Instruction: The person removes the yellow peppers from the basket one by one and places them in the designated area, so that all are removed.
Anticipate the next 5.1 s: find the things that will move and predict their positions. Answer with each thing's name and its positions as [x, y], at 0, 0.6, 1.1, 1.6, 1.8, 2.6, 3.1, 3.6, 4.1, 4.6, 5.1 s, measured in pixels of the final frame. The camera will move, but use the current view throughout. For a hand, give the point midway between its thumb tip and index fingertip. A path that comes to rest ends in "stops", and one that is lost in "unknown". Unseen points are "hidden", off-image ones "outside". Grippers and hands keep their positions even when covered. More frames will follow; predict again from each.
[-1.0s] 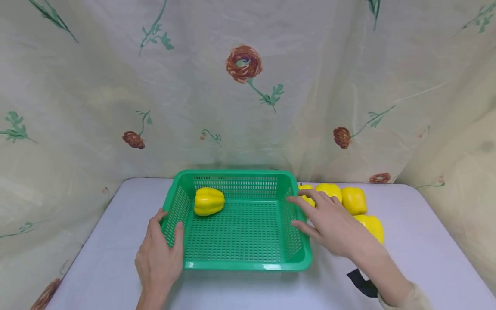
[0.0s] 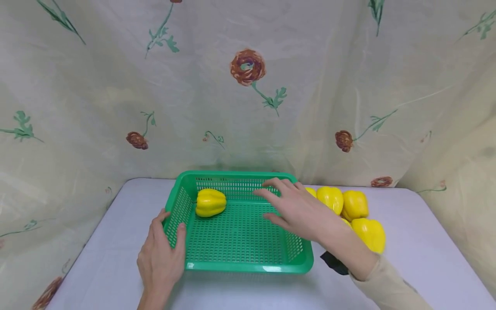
yellow bell pepper: [211, 202] [211, 202] [211, 202] [211, 202] [211, 202] [210, 203] [212, 205] [216, 207] [219, 210] [224, 213] [231, 213]
right hand: [264, 202] [244, 199] [232, 201] [225, 203] [222, 201] [216, 203] [218, 202] [220, 204] [223, 207] [228, 211] [234, 213]

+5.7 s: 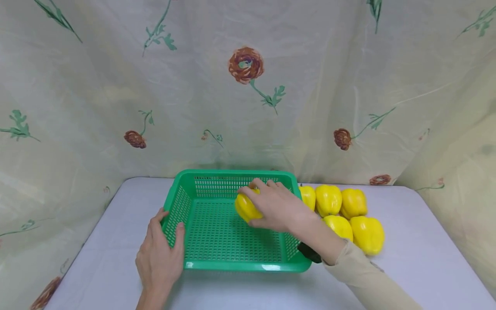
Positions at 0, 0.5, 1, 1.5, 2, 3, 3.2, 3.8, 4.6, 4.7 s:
yellow bell pepper: [250, 206] [270, 201] [296, 199] [313, 206] [321, 215] [318, 221] [318, 222] [315, 231] stops
right hand: [250, 205] [271, 197] [295, 195] [311, 200] [315, 210] [311, 216] [311, 216] [308, 222] stops

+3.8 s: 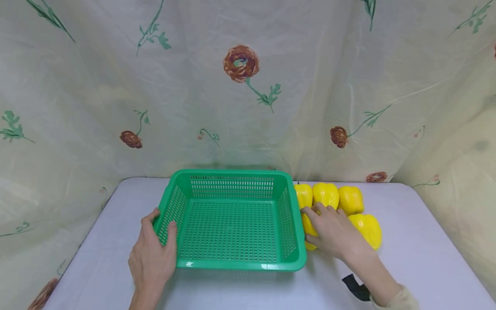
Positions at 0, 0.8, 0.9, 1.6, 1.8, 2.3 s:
right hand: [305, 219] [304, 220] [303, 222] [304, 222] [307, 222] [316, 208]

